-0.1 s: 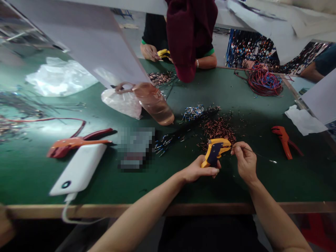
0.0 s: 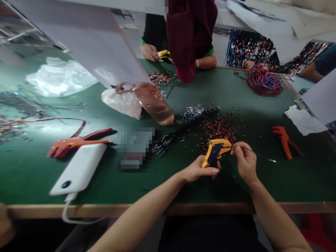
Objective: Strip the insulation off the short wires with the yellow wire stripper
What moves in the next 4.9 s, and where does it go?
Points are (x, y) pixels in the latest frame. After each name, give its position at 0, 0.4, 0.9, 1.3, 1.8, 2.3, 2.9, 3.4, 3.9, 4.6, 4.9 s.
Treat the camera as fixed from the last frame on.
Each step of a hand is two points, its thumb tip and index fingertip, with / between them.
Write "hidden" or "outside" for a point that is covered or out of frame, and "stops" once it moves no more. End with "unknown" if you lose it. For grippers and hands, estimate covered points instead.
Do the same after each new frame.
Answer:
short black wire: (253, 153) (252, 151) (251, 151) (251, 151) (251, 150) (256, 152) (248, 167) (242, 171) (243, 173) (252, 150) (250, 150)
left hand: (220, 173)/(218, 170) (221, 168)/(211, 171) (219, 171)/(218, 169) (219, 176)/(222, 168) (221, 174)/(219, 171) (220, 172)/(219, 167) (221, 172)/(221, 161) (221, 171)/(219, 164) (223, 168)/(212, 169) (219, 173)/(221, 166) (219, 177)/(222, 170)
right hand: (236, 145)/(233, 151) (235, 145)/(233, 151) (234, 145)/(232, 150) (233, 145)/(231, 150) (234, 146)/(232, 150) (236, 145)/(235, 150) (228, 153)/(226, 157) (224, 155)/(221, 159) (224, 155)/(221, 160) (235, 145)/(234, 149) (233, 146)/(231, 148)

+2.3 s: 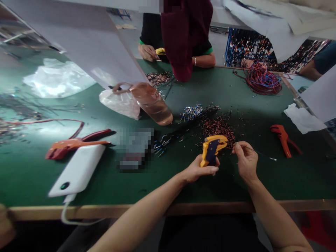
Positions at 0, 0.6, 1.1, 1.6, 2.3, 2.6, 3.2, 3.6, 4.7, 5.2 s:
yellow wire stripper: (212, 150) (212, 149) (212, 150) (213, 151) (212, 151) (215, 154) (214, 153) (203, 144) (210, 147) (211, 148)
short black wire: (254, 151) (247, 166) (241, 170) (241, 172) (251, 149) (248, 149) (246, 149) (247, 153) (247, 161) (240, 163)
left hand: (219, 171)/(218, 166) (219, 171)/(220, 160) (219, 170)/(218, 163) (221, 167)/(211, 169) (217, 172)/(220, 165) (218, 176)/(221, 169) (221, 169)/(212, 172) (211, 164)/(217, 153) (216, 168)/(221, 155) (218, 168)/(218, 160)
right hand: (235, 144)/(233, 149) (227, 152)/(224, 156) (223, 154)/(220, 158) (223, 155)/(220, 159) (234, 144)/(232, 148) (231, 145)/(230, 147) (231, 145)/(230, 147) (227, 147)/(226, 150) (227, 152)/(224, 155) (222, 154)/(220, 158)

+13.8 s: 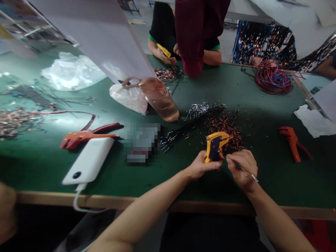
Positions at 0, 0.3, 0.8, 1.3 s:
yellow wire stripper: (215, 146) (215, 147) (219, 152) (219, 153)
short black wire: (241, 166) (242, 166) (252, 146) (248, 146)
left hand: (223, 166)/(222, 161) (224, 162)/(216, 166) (220, 174)/(226, 166) (221, 177)/(226, 170)
right hand: (228, 158)/(224, 159) (228, 158)/(225, 160) (243, 146)/(240, 147) (240, 146)/(237, 148)

